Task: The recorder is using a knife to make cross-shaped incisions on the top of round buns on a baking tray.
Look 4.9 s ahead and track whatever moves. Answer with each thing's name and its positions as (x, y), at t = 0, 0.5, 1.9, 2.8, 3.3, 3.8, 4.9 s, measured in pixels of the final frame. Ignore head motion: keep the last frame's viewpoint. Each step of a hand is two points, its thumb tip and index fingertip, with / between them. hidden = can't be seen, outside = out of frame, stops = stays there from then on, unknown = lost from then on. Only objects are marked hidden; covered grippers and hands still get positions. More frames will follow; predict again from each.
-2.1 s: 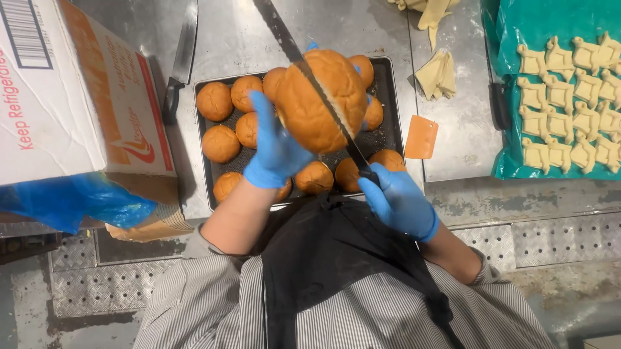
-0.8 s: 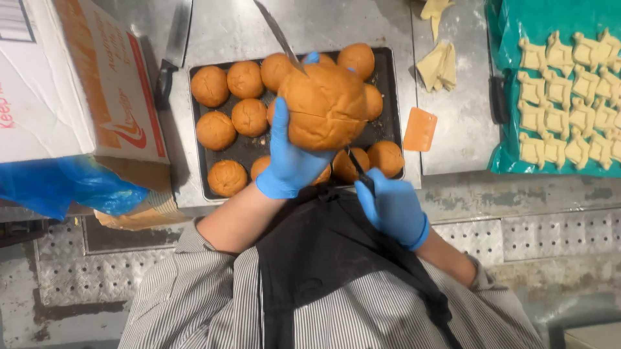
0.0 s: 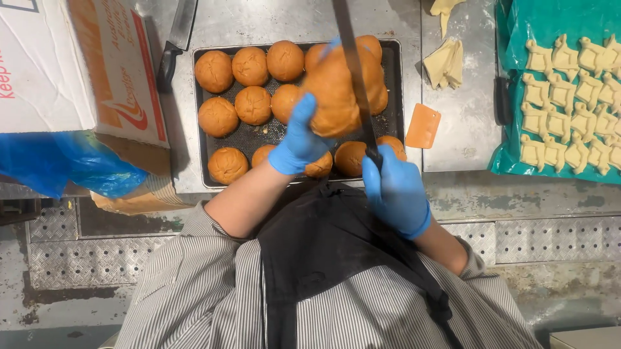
long serrated knife with black handle: (361, 97) (339, 93) (395, 73) (300, 107) (365, 78) (379, 63) (309, 92)
round golden bun: (342, 92) (331, 86) (419, 93) stops
round golden bun: (228, 165) (228, 165) (228, 165) (256, 142) (247, 154) (310, 86) (299, 94)
round golden bun: (266, 160) (266, 160) (266, 160) (313, 142) (339, 98) (369, 68) (369, 68)
round golden bun: hidden hidden (333, 71) (380, 77) stops
left hand: (301, 90)/(339, 68) (292, 85)/(335, 70) (333, 115)/(338, 86) (262, 134)/(251, 119) (233, 136)/(259, 135) (293, 83)/(292, 68) (258, 91)/(300, 67)
right hand: (364, 161)/(369, 159) (350, 165)/(358, 163) (380, 82)/(394, 86) (314, 142)/(329, 136) (346, 99)/(359, 98) (346, 87)/(343, 87) (344, 167)/(347, 158)

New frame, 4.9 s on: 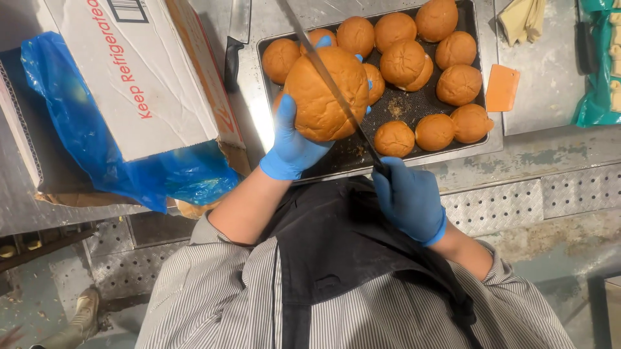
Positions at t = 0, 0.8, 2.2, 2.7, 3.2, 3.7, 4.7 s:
long serrated knife with black handle: (338, 95) (333, 93) (320, 94) (374, 70) (326, 83) (332, 85) (422, 96)
round golden bun: (326, 94) (332, 100) (313, 105) (264, 110) (282, 85) (309, 95) (308, 147)
left hand: (285, 101)/(327, 69) (288, 103)/(330, 72) (269, 100)/(321, 75) (240, 97)/(284, 51) (250, 81)/(295, 43) (280, 88)/(320, 61) (320, 140)/(316, 117)
right hand: (376, 173)/(380, 164) (369, 173)/(374, 169) (362, 171)/(370, 168) (388, 172)/(385, 166) (360, 168)/(360, 159) (361, 172)/(372, 170) (424, 120)/(427, 115)

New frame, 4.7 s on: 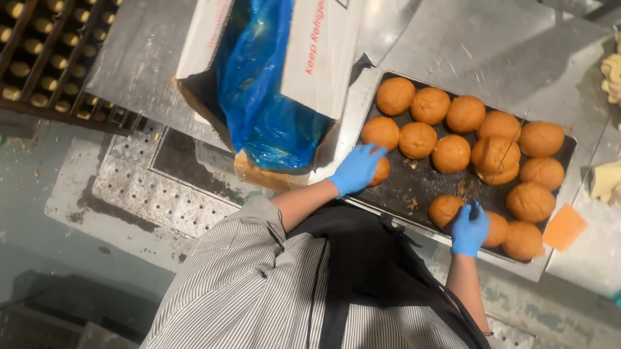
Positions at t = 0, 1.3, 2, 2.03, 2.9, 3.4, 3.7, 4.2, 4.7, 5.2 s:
long serrated knife with black handle: (478, 184) (543, 171) (464, 158) (466, 157) (459, 152) (464, 155) (447, 151) (437, 149) (450, 153) (464, 152)
round golden bun: (376, 169) (324, 147) stops
round golden bun: (446, 211) (433, 172) (445, 168) (447, 173) (462, 162) (451, 146) (451, 139) (451, 149) (457, 160) (449, 146)
left hand: (376, 169)/(384, 149) (413, 133)/(451, 142) (424, 142)/(452, 150) (427, 143)/(454, 149) (434, 141)/(467, 143) (422, 122)/(461, 130) (428, 119)/(465, 127) (419, 122)/(458, 113) (423, 134)/(463, 138) (408, 129)/(455, 124)
right hand: (469, 205)/(473, 202) (469, 206)/(472, 188) (442, 226)/(445, 222) (442, 225)/(446, 221) (438, 237)/(435, 246) (442, 234)/(446, 234) (434, 230)/(441, 233) (427, 236)/(434, 240) (452, 236)/(456, 241) (442, 233)/(445, 234)

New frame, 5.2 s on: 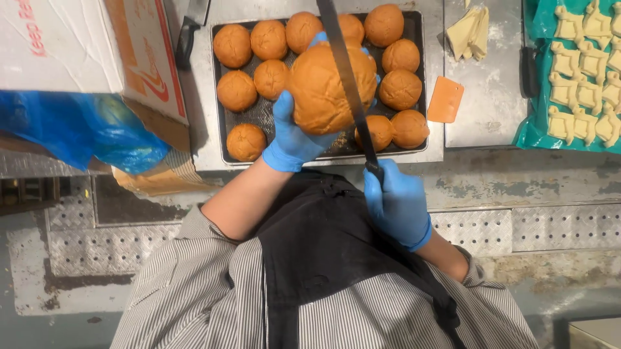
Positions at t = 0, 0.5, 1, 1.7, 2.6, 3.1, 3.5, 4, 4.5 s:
long serrated knife with black handle: (349, 85) (349, 77) (340, 75) (405, 88) (404, 66) (385, 79) (325, 99) (325, 95) (333, 98)
round golden bun: (332, 87) (351, 94) (343, 80) (290, 129) (281, 134) stops
round golden bun: (375, 133) (375, 133) (375, 133) (375, 133) (371, 117) (338, 79) (314, 110) (328, 120) (321, 116)
left hand: (281, 92)/(331, 61) (307, 109)/(344, 81) (307, 90)/(334, 65) (323, 133)/(323, 115) (355, 120)/(347, 112) (273, 86)/(323, 71) (265, 91)/(326, 71) (293, 109)/(331, 81) (276, 81)/(336, 74)
right hand: (368, 172)/(372, 171) (359, 178)/(365, 172) (358, 152)/(366, 149) (399, 126)/(403, 123) (387, 120)/(383, 120) (388, 147)/(383, 143) (360, 176)/(366, 162) (358, 174)/(365, 172) (369, 179)/(373, 173)

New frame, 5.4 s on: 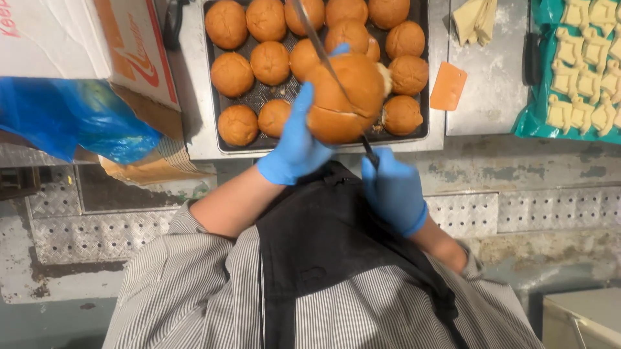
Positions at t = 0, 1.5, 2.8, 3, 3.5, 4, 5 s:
long serrated knife with black handle: (335, 78) (362, 70) (411, 90) (469, 77) (402, 92) (396, 80) (337, 78)
round golden bun: (343, 98) (343, 66) (325, 87) (311, 109) (300, 105) stops
round golden bun: (402, 114) (402, 114) (402, 114) (402, 114) (382, 121) (326, 104) (348, 103)
left hand: (301, 79)/(335, 50) (297, 58)/(330, 27) (317, 80)/(312, 62) (307, 101)/(306, 83) (365, 110)/(364, 107) (272, 94)/(319, 89) (301, 102)/(339, 76)
right hand: (363, 164)/(372, 166) (374, 162)/(375, 158) (405, 144)/(413, 154) (434, 125)/(431, 130) (383, 124)/(383, 117) (389, 142)/(391, 142) (348, 159)/(359, 153)

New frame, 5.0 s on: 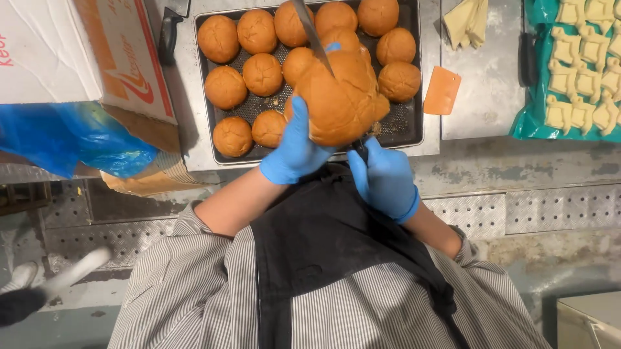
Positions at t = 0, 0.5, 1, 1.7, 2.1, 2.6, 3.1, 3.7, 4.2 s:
long serrated knife with black handle: (333, 78) (330, 87) (362, 80) (345, 91) (371, 81) (362, 81) (367, 95) (429, 61) (447, 69)
round golden bun: (340, 99) (337, 93) (348, 78) (359, 87) (340, 70) (352, 70) (349, 66) (357, 112) (357, 112)
left hand: (298, 101)/(334, 76) (267, 77)/(341, 75) (305, 71)/(351, 59) (281, 66)/(355, 54) (286, 60)/(332, 34) (307, 63)/(354, 49) (334, 64)/(341, 56) (334, 108)/(328, 85) (225, 132)/(208, 124)
right hand: (348, 154)/(358, 148) (374, 167)/(383, 165) (380, 163)/(388, 166) (375, 172)/(385, 164) (382, 166)/(384, 162) (373, 170)/(380, 166) (382, 163)/(387, 163) (427, 96)/(436, 99) (412, 101)/(422, 93)

